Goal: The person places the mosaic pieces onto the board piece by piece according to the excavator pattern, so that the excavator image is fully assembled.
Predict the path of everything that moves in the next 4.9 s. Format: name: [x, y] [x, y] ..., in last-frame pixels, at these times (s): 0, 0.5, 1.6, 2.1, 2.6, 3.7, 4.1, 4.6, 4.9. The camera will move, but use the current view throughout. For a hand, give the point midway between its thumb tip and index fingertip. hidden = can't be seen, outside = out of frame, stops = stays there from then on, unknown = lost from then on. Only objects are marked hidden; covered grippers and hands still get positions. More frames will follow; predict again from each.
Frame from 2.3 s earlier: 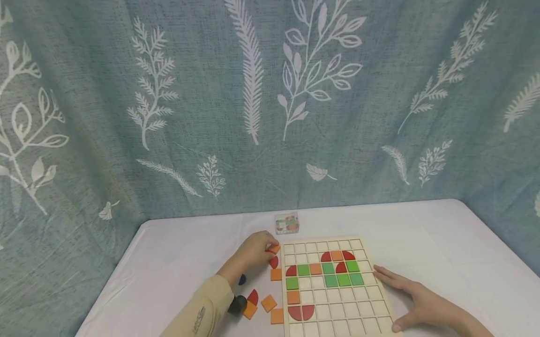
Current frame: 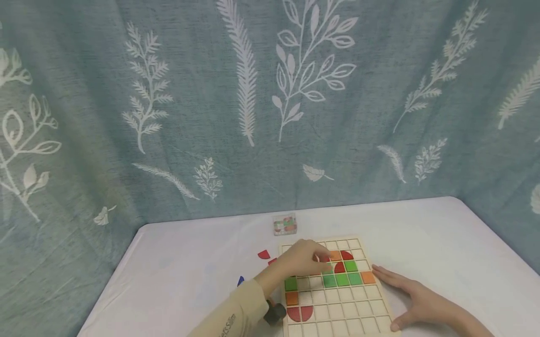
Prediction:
blue and white tile: [240, 280] [240, 280] [239, 280] [240, 273] [240, 278] [283, 257] [339, 260] [366, 263] [365, 265]
left hand: [320, 259] [256, 263] [230, 279] [231, 274] [234, 276] [276, 256] [329, 258] [355, 264] [355, 265]

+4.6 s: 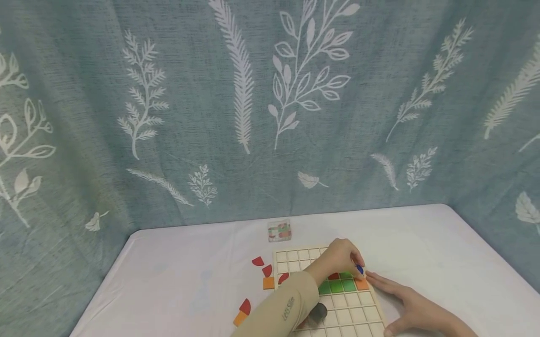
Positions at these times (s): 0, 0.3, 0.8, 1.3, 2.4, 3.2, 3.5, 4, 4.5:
left hand: [349, 270] [349, 271] [349, 271] [345, 268] [334, 251] [258, 265] [257, 273] [259, 280] [260, 281]

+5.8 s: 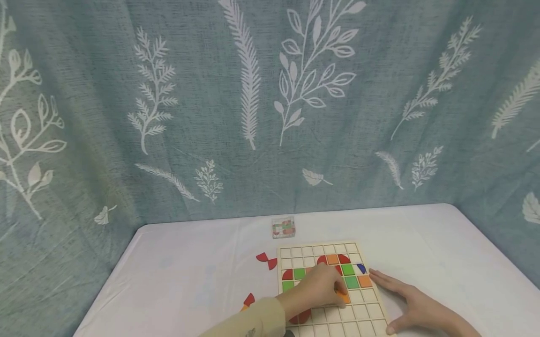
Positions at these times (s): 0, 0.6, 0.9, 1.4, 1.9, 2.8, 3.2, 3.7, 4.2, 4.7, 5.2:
orange square tile: [244, 308] [244, 308] [244, 308] [244, 308] [244, 315] [246, 317] [246, 318] [281, 312] [331, 297] [343, 310] [347, 312]
left hand: [333, 297] [326, 290] [295, 275] [248, 310] [240, 313] [241, 313] [240, 314] [274, 309] [322, 297] [333, 310] [337, 313]

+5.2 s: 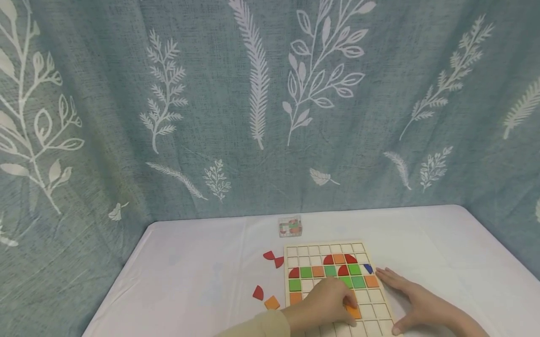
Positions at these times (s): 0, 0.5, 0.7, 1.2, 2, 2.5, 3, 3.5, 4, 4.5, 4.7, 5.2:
orange square tile: [272, 303] [272, 303] [272, 303] [272, 303] [272, 303] [270, 306] [271, 305] [284, 287] [326, 295] [357, 300] [361, 298] [364, 297]
left hand: [343, 312] [344, 313] [343, 311] [295, 284] [263, 297] [261, 300] [261, 301] [275, 286] [314, 292] [345, 298] [348, 296] [350, 295]

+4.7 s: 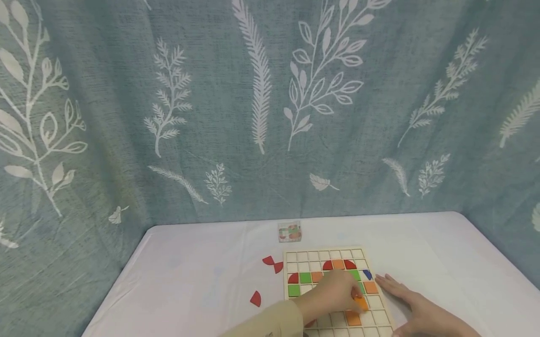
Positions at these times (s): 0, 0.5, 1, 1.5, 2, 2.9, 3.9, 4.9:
orange square tile: [278, 326] [278, 326] [278, 326] [278, 326] [278, 326] [278, 327] [295, 309] [366, 313]
left hand: [348, 301] [350, 300] [343, 288] [289, 279] [271, 305] [270, 324] [289, 309] [354, 311]

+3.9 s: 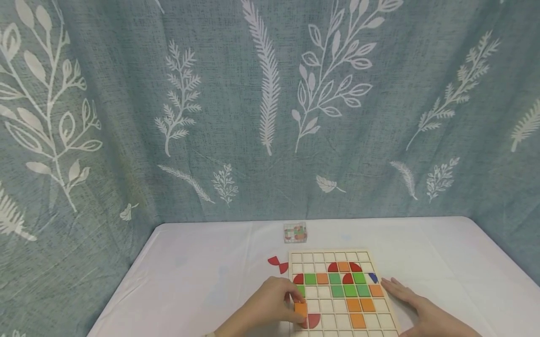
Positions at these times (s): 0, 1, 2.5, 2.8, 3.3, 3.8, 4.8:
orange square tile: [300, 310] [371, 316] [372, 320] stops
left hand: [294, 309] [359, 313] [354, 298] [307, 274] [255, 290] [250, 294] [256, 299]

